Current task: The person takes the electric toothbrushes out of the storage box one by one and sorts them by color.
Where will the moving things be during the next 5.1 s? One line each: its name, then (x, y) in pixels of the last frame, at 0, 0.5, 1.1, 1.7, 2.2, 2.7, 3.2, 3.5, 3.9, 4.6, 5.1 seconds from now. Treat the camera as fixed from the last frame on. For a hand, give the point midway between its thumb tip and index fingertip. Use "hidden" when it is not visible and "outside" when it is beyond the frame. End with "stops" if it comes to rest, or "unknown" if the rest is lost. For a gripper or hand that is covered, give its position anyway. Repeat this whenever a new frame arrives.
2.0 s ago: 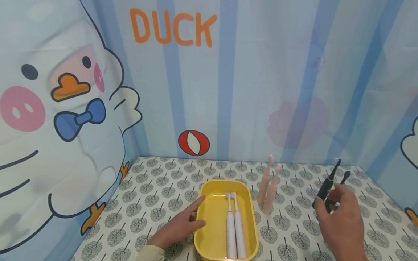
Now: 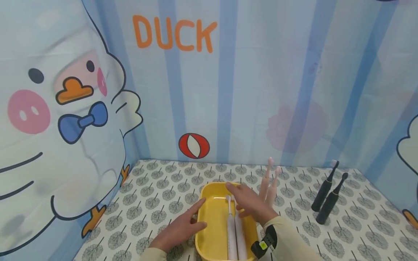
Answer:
white electric toothbrush: (240, 230) (240, 230) (232, 231) (226, 233) (225, 236) (225, 235) (227, 224) (229, 215) (237, 205) (272, 195) (291, 196)
right hand: (228, 181) (227, 183) (222, 205) (218, 219) (218, 220) (218, 219) (221, 208) (221, 198) (232, 189) (266, 181) (285, 184)

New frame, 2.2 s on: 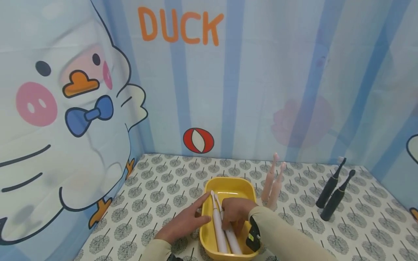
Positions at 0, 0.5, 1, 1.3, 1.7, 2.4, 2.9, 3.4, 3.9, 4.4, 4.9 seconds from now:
white electric toothbrush: (229, 231) (228, 230) (231, 218) (233, 210) (242, 200) (277, 191) (296, 193) (300, 201) (298, 207) stops
right hand: (222, 215) (222, 214) (225, 203) (226, 194) (237, 185) (271, 177) (290, 181) (294, 191) (292, 196) (292, 199) (290, 200)

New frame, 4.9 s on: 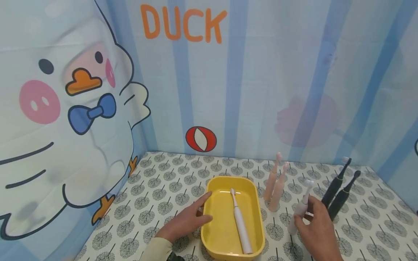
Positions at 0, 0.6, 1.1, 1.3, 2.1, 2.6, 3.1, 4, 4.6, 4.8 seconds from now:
white electric toothbrush: (240, 222) (240, 222) (240, 222) (240, 222) (240, 222) (240, 222) (240, 222) (228, 224) (225, 226) (225, 226)
right hand: (293, 200) (299, 201) (308, 198) (298, 194) (248, 174) (237, 172) (235, 173) (217, 196) (217, 214) (218, 215)

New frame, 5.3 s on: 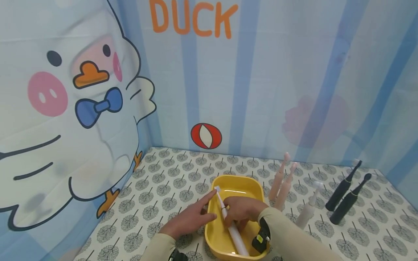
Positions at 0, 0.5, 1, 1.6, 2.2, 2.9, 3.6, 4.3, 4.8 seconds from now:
white electric toothbrush: (230, 223) (232, 220) (238, 214) (244, 197) (273, 190) (315, 201) (331, 207) (322, 220) (319, 221)
right hand: (222, 212) (224, 209) (230, 199) (238, 183) (264, 179) (301, 189) (320, 199) (314, 210) (311, 212)

